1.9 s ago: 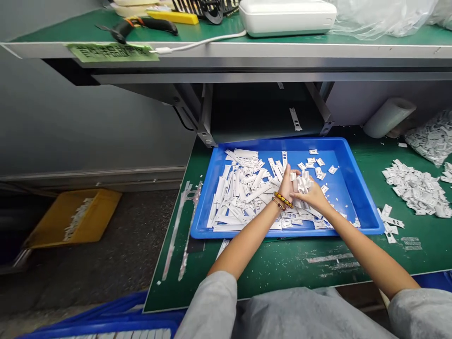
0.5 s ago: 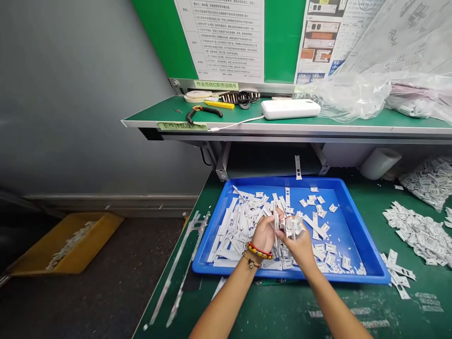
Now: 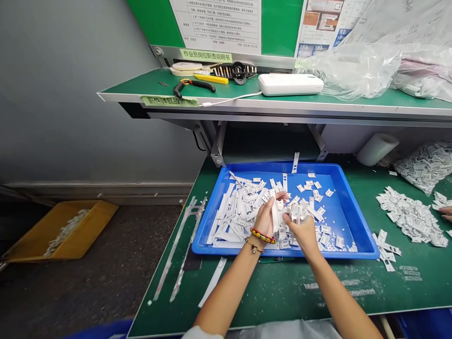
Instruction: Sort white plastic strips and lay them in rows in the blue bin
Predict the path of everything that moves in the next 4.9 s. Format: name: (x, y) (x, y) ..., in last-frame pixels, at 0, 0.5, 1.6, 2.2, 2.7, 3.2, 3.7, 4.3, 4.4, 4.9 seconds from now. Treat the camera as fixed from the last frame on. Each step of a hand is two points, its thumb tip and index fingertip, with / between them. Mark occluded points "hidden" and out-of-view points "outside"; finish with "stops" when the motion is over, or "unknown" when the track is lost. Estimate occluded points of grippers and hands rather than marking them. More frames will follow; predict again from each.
bundle of white plastic strips: (298, 212) (304, 210) hidden (316, 224) (334, 285) (310, 290) (322, 277) (340, 255) (343, 251) (434, 275)
left hand: (275, 196)/(284, 194) (288, 210)/(287, 205) (312, 219)/(310, 217) (309, 224)/(315, 212) (316, 287)/(314, 232) (280, 184)/(280, 181) (287, 203)/(290, 202) (289, 215)/(300, 213) (294, 216)/(302, 212) (294, 218)/(294, 212)

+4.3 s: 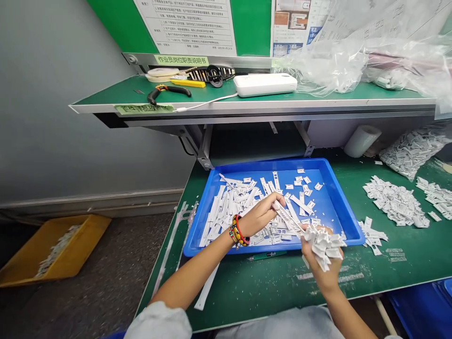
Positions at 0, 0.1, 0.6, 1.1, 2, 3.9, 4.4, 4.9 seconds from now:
bundle of white plastic strips: (323, 245) (327, 240) (414, 256) (381, 242) (335, 209) hidden (378, 254) (377, 231)
left hand: (276, 211)/(285, 208) (280, 211)/(287, 207) (283, 214)/(284, 208) (272, 180)/(271, 184) (292, 185)/(283, 185) unknown
right hand: (303, 240)/(306, 231) (305, 237)/(308, 229) (385, 238)/(390, 239) (370, 237)/(380, 239) (320, 205)/(318, 196) unknown

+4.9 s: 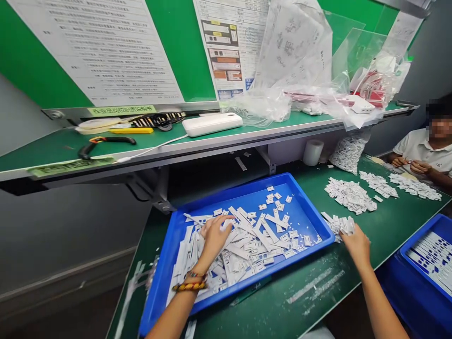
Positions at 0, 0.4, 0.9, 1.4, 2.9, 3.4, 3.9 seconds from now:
bundle of white plastic strips: (344, 226) (355, 230) (304, 236) (353, 243) (280, 317) (279, 306) (278, 306)
left hand: (231, 224)/(235, 219) (276, 223)/(280, 221) (285, 241)/(290, 239) (285, 217)/(277, 215) (292, 323)/(275, 296) (278, 321)/(268, 290) (284, 307)/(281, 289)
right hand: (341, 230)/(345, 227) (343, 227)/(353, 227) (297, 234)/(301, 227) (338, 238)/(345, 234) (275, 327)/(269, 293) (286, 307)/(278, 297) (289, 283)/(291, 288)

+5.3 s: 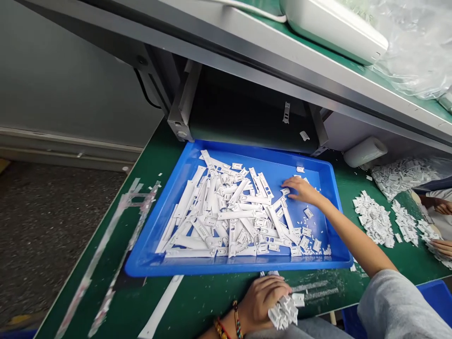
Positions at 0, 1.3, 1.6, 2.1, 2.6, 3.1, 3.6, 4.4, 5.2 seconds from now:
right hand: (292, 192)/(284, 185) (294, 234)/(292, 229) (274, 228)/(270, 221) (277, 231)/(259, 227) (292, 228)/(282, 223) (275, 217)/(269, 209) (261, 245)/(262, 220) (292, 239)/(287, 228) (304, 233)/(301, 238)

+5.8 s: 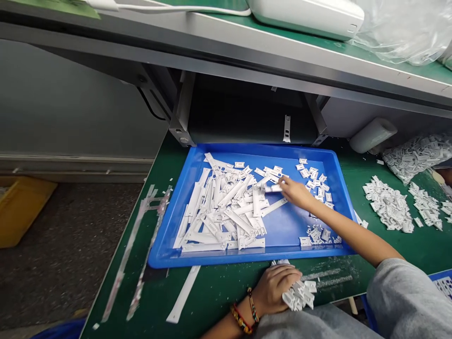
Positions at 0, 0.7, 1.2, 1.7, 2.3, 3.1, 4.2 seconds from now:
bundle of white plastic strips: (299, 294) (297, 292) (298, 291) (291, 292) (278, 292) hidden (276, 327)
heap of small white plastic pieces: (316, 184) (316, 184) (316, 184) (316, 184) (322, 203) (323, 204) (331, 219)
left hand: (302, 301)/(303, 281) (301, 300)/(302, 281) (299, 297)/(302, 282) (293, 291)/(295, 284) (274, 295)/(282, 283) unknown
right hand: (282, 191)/(276, 188) (299, 183)/(299, 184) (277, 141)/(280, 147) (266, 203)/(265, 189) (296, 177)/(296, 171) (314, 219)/(309, 204) outside

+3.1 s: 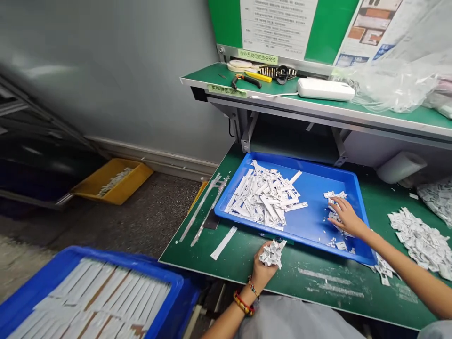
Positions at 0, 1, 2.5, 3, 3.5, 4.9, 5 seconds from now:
bundle of white plastic strips: hidden (281, 286) (239, 242) (247, 268) (258, 285) (256, 299) (257, 296)
green-handled trimming knife: hidden hidden (283, 256) (280, 254) (297, 265) (297, 253) (298, 248)
right hand: (327, 221)/(325, 208) (282, 307)/(275, 286) (291, 258)/(278, 252) (284, 265)/(277, 254) (298, 272)/(289, 267) (299, 259)/(285, 244) (299, 256)/(287, 242)

